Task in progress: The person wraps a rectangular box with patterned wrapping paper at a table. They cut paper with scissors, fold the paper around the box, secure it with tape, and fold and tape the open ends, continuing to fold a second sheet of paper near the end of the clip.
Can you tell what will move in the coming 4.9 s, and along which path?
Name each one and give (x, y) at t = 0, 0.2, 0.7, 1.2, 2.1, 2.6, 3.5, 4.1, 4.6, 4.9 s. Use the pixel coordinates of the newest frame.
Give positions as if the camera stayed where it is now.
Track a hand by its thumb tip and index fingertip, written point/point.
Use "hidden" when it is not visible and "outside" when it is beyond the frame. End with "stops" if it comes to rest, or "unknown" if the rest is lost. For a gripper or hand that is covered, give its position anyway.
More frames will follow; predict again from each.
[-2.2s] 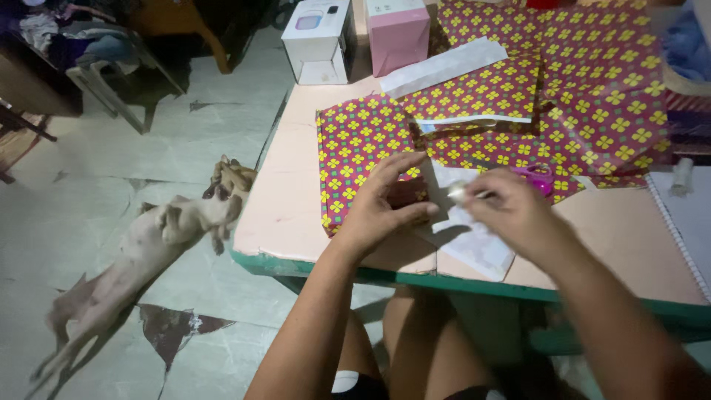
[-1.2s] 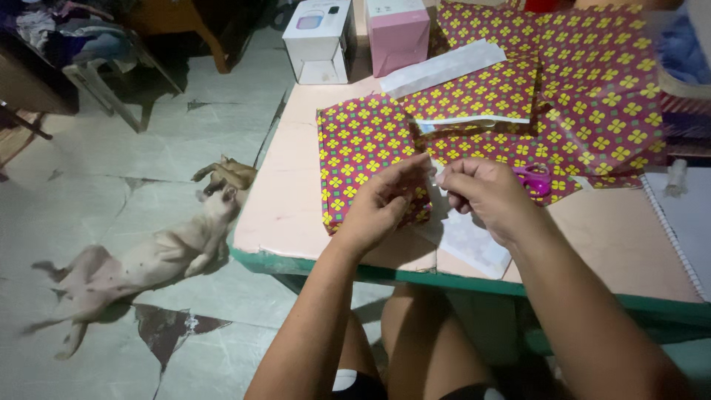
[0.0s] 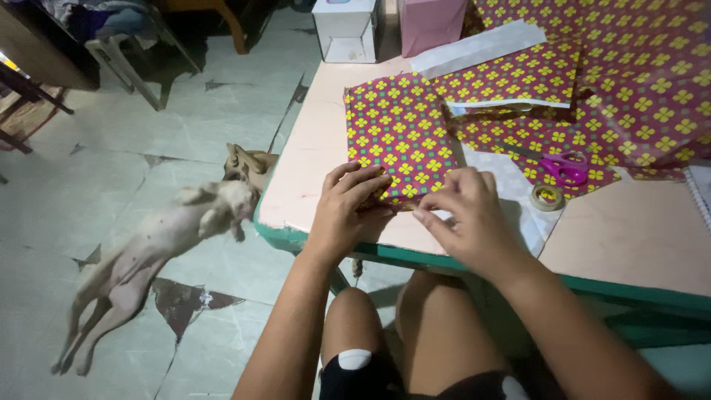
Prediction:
box wrapped in floral paper: (400, 139) (400, 139) (396, 139) (394, 144) (412, 136) (402, 57) (410, 33) (411, 10) outside outside
left hand: (387, 214)/(385, 178) (389, 214)/(383, 175) (389, 214)/(382, 177) (388, 219)/(381, 180) (354, 149)/(360, 114) (338, 3)/outside outside outside outside outside
right hand: (419, 217)/(425, 206) (412, 220)/(419, 216) (411, 217)/(417, 211) (440, 216)/(429, 191) (474, 133)/(488, 85) outside (453, 22)/outside outside outside outside

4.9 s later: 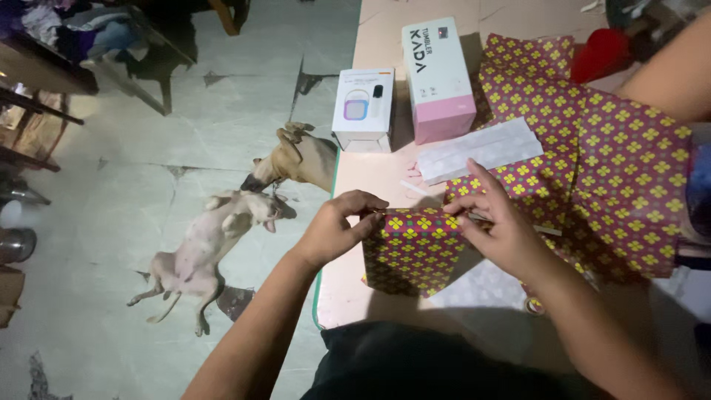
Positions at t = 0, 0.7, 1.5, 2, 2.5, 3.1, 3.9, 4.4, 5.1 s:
box wrapped in floral paper: (413, 248) (415, 258) (414, 261) (414, 262) (415, 263) stops
left hand: (379, 220)/(384, 210) (378, 220)/(382, 215) (386, 228)/(382, 222) (381, 221)/(381, 215) (388, 229)/(393, 210) (411, 235)/(408, 218) (409, 232)/(407, 221) (404, 229)/(402, 221) (389, 228)/(394, 222)
right hand: (459, 223)/(470, 161) (453, 215)/(466, 162) (446, 227)/(450, 177) (450, 226)/(451, 178) (450, 220)/(462, 185) (454, 220)/(468, 184) (424, 224)/(424, 181) (428, 229)/(430, 183) (459, 226)/(456, 178)

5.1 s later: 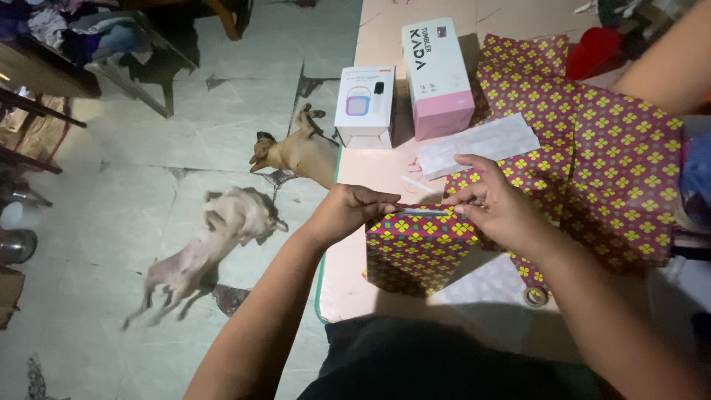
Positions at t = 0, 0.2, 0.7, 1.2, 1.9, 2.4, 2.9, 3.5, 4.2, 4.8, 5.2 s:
box wrapped in floral paper: (418, 248) (417, 247) (416, 247) (414, 249) (416, 250) (422, 251) (422, 251) (424, 252) (411, 253) (415, 174) (395, 211)
left hand: (391, 209)/(396, 203) (386, 211)/(394, 195) (391, 242)/(393, 198) (394, 240)/(398, 206) (395, 242)/(407, 216) (399, 245)/(408, 222) (398, 244)/(407, 222) (394, 245)/(413, 220) (398, 238)/(418, 217) (365, 227)/(337, 196) (364, 239)/(346, 193)
right hand: (460, 207)/(457, 161) (462, 213)/(460, 165) (438, 215)/(439, 175) (443, 223)/(445, 189) (456, 237)/(446, 192) (430, 221)/(427, 227) (427, 221)/(430, 228) (426, 228)/(444, 218) (426, 263)/(417, 202) (462, 219)/(456, 197) (451, 231)/(465, 190)

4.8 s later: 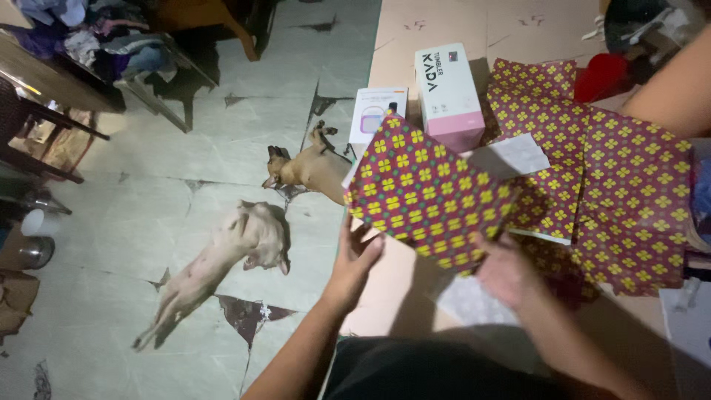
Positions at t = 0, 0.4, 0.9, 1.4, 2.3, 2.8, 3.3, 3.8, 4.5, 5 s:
box wrapped in floral paper: (428, 191) (408, 226) (419, 240) (423, 237) (420, 239) (424, 240) (423, 238) (415, 235) stops
left hand: (378, 242)/(351, 211) (377, 253)/(361, 208) (382, 263)/(362, 205) (415, 232)/(415, 207) (450, 208)/(459, 201) (449, 216)/(454, 209) (453, 217)/(453, 203) (368, 219)/(374, 209) (374, 226)/(373, 228) (376, 228)/(376, 226)
right hand: (474, 236)/(468, 214) (464, 247)/(478, 207) (455, 261)/(467, 232) (453, 258)/(466, 225) (460, 255)/(456, 219) (459, 252)/(460, 226) (459, 218)/(457, 208) (456, 221)/(458, 221) (454, 226)/(456, 225) (451, 228)/(449, 217)

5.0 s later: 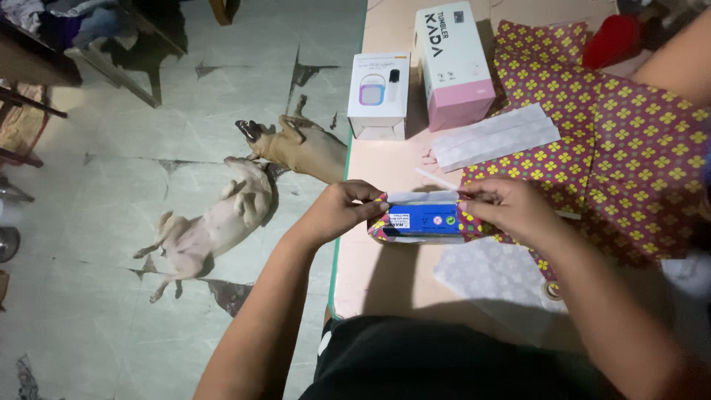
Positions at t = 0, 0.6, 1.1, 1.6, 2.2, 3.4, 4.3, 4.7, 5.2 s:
box wrapped in floral paper: (424, 220) (427, 219) (427, 215) (426, 213) (424, 213) (425, 211) (425, 209) stops
left hand: (384, 208)/(382, 206) (390, 202)/(393, 197) (389, 197)/(388, 182) (384, 233)/(384, 216) (374, 231)/(383, 219) (386, 226)/(389, 212) (387, 215)/(386, 206) (389, 206)/(385, 207) (391, 200)/(372, 169)
right hand: (463, 207)/(460, 195) (468, 202)/(462, 193) (462, 199)/(455, 189) (460, 251)/(471, 233) (467, 237)/(461, 217) (465, 233)/(465, 219) (467, 221)/(468, 211) (464, 212)/(464, 210) (462, 205)/(479, 177)

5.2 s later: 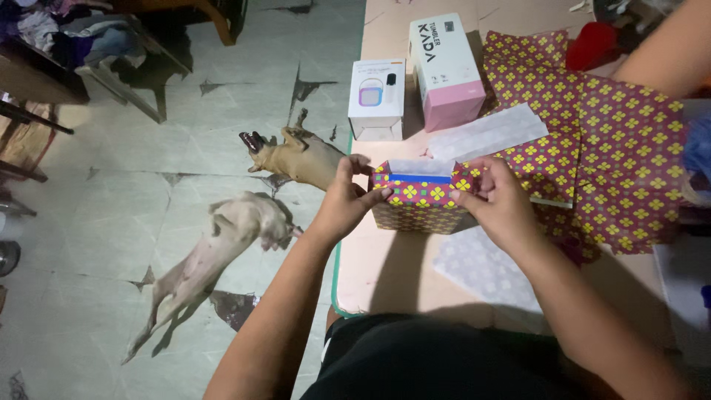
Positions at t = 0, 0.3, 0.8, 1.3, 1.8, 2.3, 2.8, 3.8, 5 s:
small roll of clear tape: hidden hidden hidden hidden hidden (545, 273) (532, 271) (431, 270) (412, 266)
left hand: (387, 190)/(368, 162) (385, 186)/(383, 172) (388, 190)/(384, 185) (390, 186)/(384, 184) (352, 173)/(353, 163) (383, 260)/(374, 248) (447, 270)/(444, 258) (429, 285)/(424, 247) (415, 275)/(407, 260)
right hand: (452, 191)/(467, 165) (453, 192)/(457, 170) (448, 192)/(454, 179) (449, 190)/(457, 174) (454, 190)/(466, 161) (557, 249)/(558, 243) (518, 278)/(520, 263) (439, 270)/(436, 262) (421, 256)/(420, 254)

